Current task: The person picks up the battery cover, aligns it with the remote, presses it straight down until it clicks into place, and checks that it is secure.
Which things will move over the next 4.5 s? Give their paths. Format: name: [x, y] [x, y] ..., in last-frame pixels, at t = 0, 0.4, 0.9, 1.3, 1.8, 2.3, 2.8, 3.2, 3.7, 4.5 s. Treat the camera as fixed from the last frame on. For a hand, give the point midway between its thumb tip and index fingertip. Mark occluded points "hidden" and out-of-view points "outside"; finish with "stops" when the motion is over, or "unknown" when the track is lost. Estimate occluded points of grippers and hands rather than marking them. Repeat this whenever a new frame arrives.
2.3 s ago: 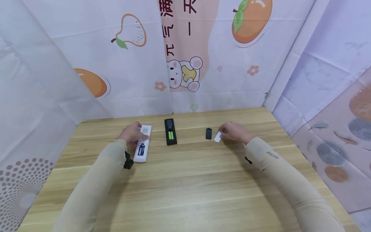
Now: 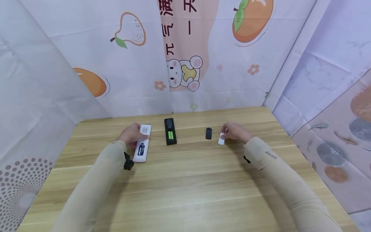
white battery cover: [221, 139] [222, 139] [222, 139] [222, 137] [223, 137] [221, 137] [214, 138] [206, 140] [195, 141] [179, 142]
right hand: [221, 136] [223, 137] [222, 136] [221, 134] [221, 134] [219, 133] [213, 135] [205, 137] [193, 137] [175, 138]

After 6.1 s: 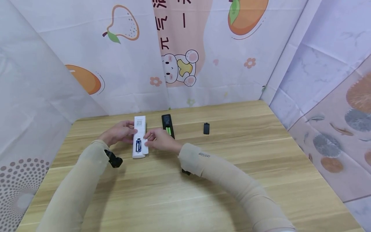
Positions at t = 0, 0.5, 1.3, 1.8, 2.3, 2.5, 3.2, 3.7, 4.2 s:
white battery cover: [145, 146] [140, 145] [138, 147] stops
right hand: [142, 144] [137, 141] stops

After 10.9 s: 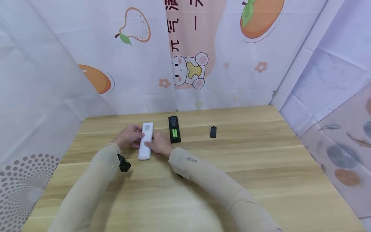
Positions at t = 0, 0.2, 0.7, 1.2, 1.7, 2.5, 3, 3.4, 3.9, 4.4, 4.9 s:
white remote control: [146, 140] [146, 141] [146, 141] [145, 141] [146, 142] [146, 131] stops
left hand: [142, 134] [141, 133] [141, 133] [140, 133] [140, 134] [155, 125] [164, 123] [166, 120] [171, 123] stops
right hand: [145, 143] [144, 143] [144, 143] [144, 144] [145, 144] [173, 122] [200, 116] [210, 124] [211, 129] stops

